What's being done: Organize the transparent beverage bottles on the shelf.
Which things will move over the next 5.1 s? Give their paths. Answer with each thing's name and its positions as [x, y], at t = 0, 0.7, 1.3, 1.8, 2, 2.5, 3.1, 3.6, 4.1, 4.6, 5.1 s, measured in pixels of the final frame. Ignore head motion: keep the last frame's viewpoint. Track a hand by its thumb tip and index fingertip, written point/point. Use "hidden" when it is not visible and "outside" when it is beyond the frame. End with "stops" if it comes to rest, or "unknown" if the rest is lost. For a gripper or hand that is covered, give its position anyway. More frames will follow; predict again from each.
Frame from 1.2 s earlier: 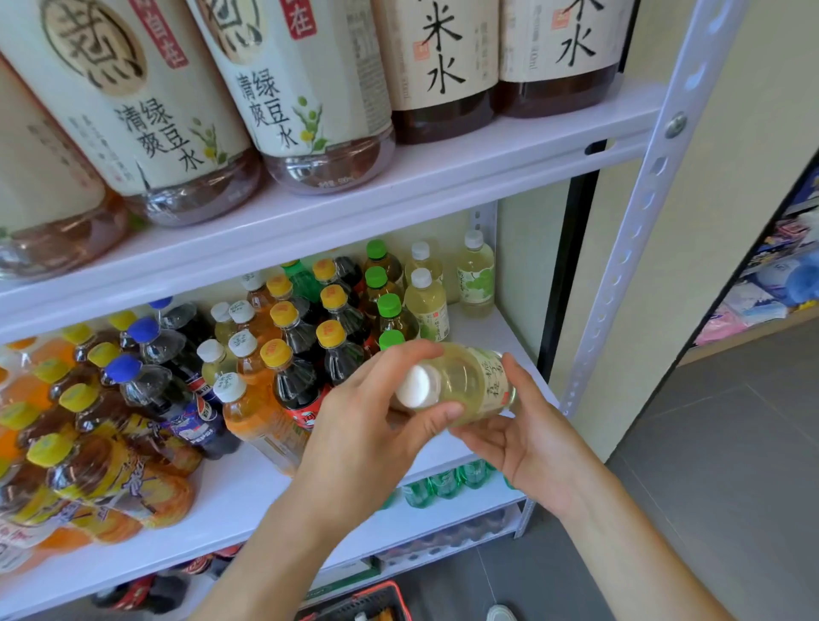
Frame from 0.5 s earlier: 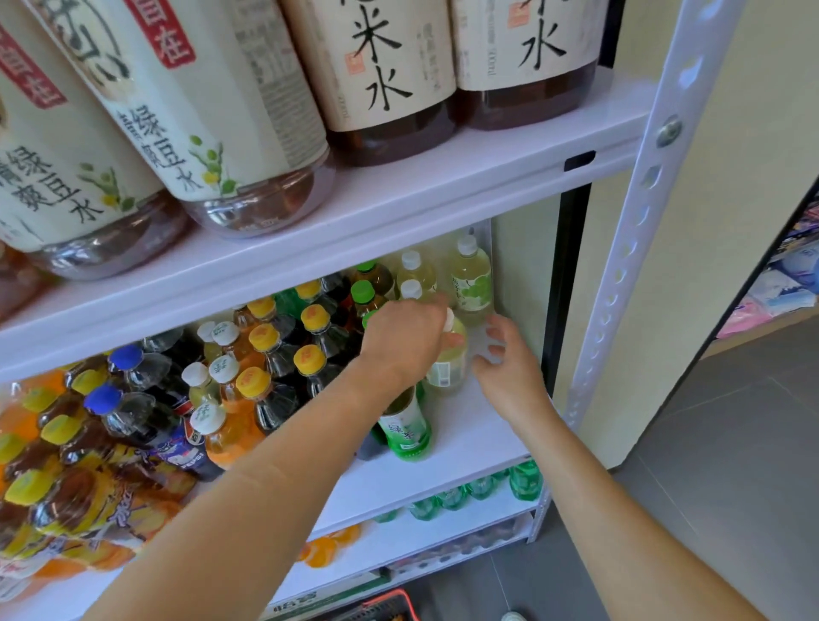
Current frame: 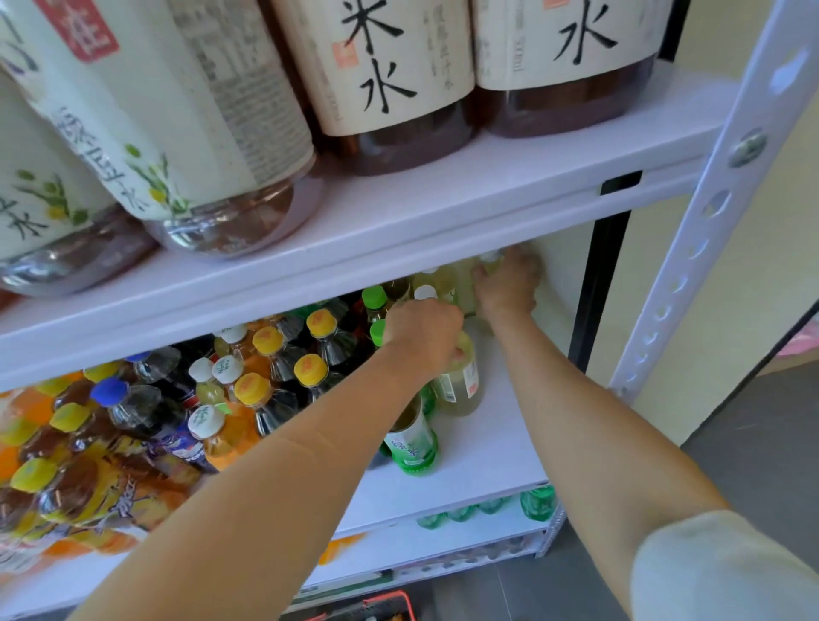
pale yellow drink bottle with white cap: [457, 371] [423, 407] stops
pale yellow drink bottle with white cap and green grape label: [479, 282] [488, 380] [402, 545] [405, 606] outside [388, 590] [390, 553] [427, 549] [426, 536] [430, 565] [466, 514]
left hand: [456, 344]/[440, 325] [458, 341]/[473, 312] [463, 470]/[407, 378] [383, 462]/[395, 362] [404, 514]/[400, 372] [401, 462]/[366, 353] [414, 416]/[353, 329] [410, 421]/[398, 343] [385, 373]/[393, 367] [431, 425]/[445, 424] [463, 447]/[487, 413]
right hand: [478, 264]/[500, 247] [498, 345]/[492, 318] [449, 580]/[477, 423] [507, 600]/[453, 524] [532, 572]/[430, 553] [492, 596]/[465, 494] [500, 565]/[453, 493] [536, 527]/[431, 570] [460, 594]/[529, 502] [455, 582]/[469, 459] [442, 505]/[474, 419]

